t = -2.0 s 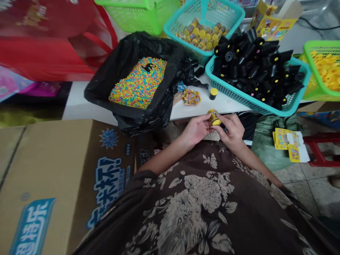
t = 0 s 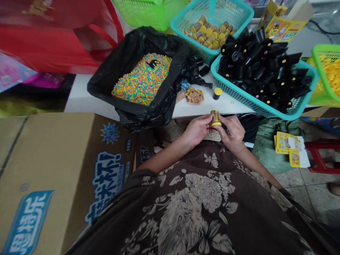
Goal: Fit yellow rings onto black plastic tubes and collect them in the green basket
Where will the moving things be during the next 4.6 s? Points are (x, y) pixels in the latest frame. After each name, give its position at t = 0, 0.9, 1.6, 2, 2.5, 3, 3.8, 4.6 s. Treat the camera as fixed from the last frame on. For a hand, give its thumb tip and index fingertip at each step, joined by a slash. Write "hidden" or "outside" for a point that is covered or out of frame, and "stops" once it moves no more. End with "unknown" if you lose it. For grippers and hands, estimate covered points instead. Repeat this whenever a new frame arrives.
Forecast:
left hand: (216, 114)/(215, 118) (214, 113)/(214, 119) (215, 114)/(215, 119) (216, 116)/(215, 120) (216, 116)/(212, 119) (217, 121)/(217, 116) (219, 128)/(212, 121) (214, 113)/(214, 118)

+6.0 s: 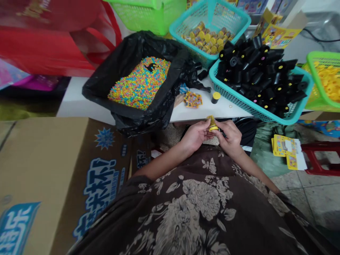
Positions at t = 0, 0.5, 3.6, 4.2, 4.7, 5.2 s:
right hand: (211, 132)/(209, 122) (210, 131)/(205, 127) (212, 124)/(209, 118) (216, 119)/(214, 115) (217, 106)/(219, 99) (212, 101)/(213, 97)

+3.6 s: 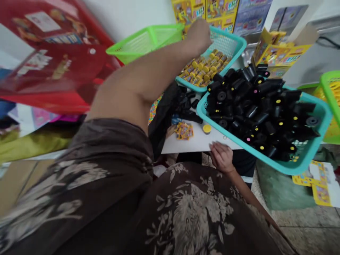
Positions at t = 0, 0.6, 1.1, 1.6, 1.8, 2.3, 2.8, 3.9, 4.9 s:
black tube with yellow cap: (207, 129) (207, 129) (207, 129) (209, 132) (208, 136) (189, 147) (184, 172) (186, 172) (182, 175)
single yellow printed label: hidden hidden hidden hidden hidden (188, 132) (185, 153) (189, 164) (189, 169)
right hand: (211, 153)/(208, 147) (214, 150)/(212, 146) (214, 136)/(217, 128) (209, 130)/(211, 125) (207, 133)/(209, 128) (193, 142)/(197, 133) (188, 160)/(190, 155) (194, 159)/(195, 150) (184, 165)/(194, 156)

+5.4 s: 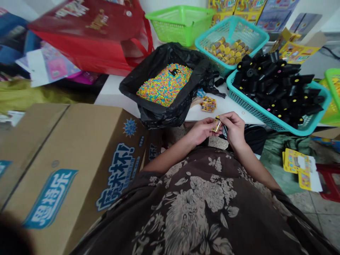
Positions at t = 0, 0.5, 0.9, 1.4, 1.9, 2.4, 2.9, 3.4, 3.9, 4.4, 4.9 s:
black tube with yellow cap: (218, 124) (217, 123) (218, 121) (217, 120) (217, 117) (215, 116) (218, 117) (215, 120) (216, 117) (215, 118) (225, 113)
single yellow printed label: (216, 126) (216, 125) (215, 123) (216, 119) (217, 115) (215, 113) (217, 115) (215, 117) (215, 115) (215, 117) (223, 111)
left hand: (220, 123)/(217, 124) (216, 120)/(219, 121) (214, 117)/(217, 118) (215, 112)/(215, 115) (215, 111)/(216, 113) (214, 111)/(216, 114) (216, 111)/(218, 117) (215, 112)/(216, 117) (215, 112)/(217, 116) (218, 115)/(215, 119) (215, 106)/(213, 111)
right hand: (218, 117)/(221, 119) (219, 118)/(218, 116) (216, 123)/(219, 117) (216, 124)/(217, 116) (215, 124)/(213, 116) (217, 122)/(214, 114) (218, 123)/(215, 114) (216, 123)/(212, 116) (218, 122)/(215, 115) (218, 122)/(215, 119) (223, 116)/(225, 109)

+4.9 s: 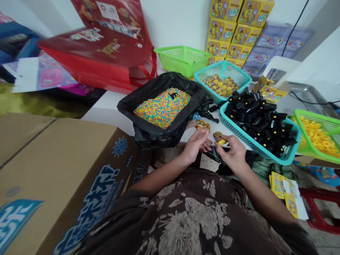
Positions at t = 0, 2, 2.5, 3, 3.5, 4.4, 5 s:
stack of yellow printed labels: (202, 127) (203, 128) (200, 127) (198, 130) (210, 134) stops
left hand: (211, 133)/(208, 136) (202, 129)/(196, 127) (198, 135)/(193, 130) (200, 136)/(195, 131) (207, 138)/(208, 134) (211, 136)/(210, 134) (203, 130)/(201, 131)
right hand: (217, 142)/(219, 136) (235, 151)/(234, 153) (200, 129)/(201, 121) (196, 136)/(198, 129) (209, 137)/(209, 133) (209, 135)/(209, 131) (211, 133)/(213, 133)

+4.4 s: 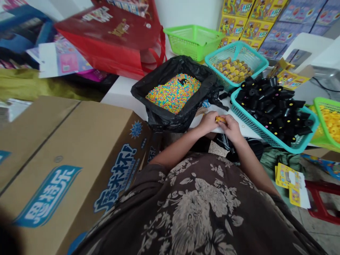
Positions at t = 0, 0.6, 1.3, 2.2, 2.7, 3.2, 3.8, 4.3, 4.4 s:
stack of yellow printed labels: (220, 120) (222, 121) (221, 120) (221, 128) (222, 133) (222, 134) (216, 138) stops
left hand: (219, 124)/(217, 121) (211, 118)/(209, 118) (224, 124)/(218, 118) (226, 128)/(218, 126) (228, 132)/(219, 131) (229, 135)/(222, 132) (221, 139)/(215, 137) stops
right hand: (217, 122)/(217, 119) (219, 120)/(222, 120) (222, 125)/(220, 115) (243, 129)/(241, 127) (235, 125)/(236, 129) (225, 122)/(229, 125) (231, 121)/(233, 123) stops

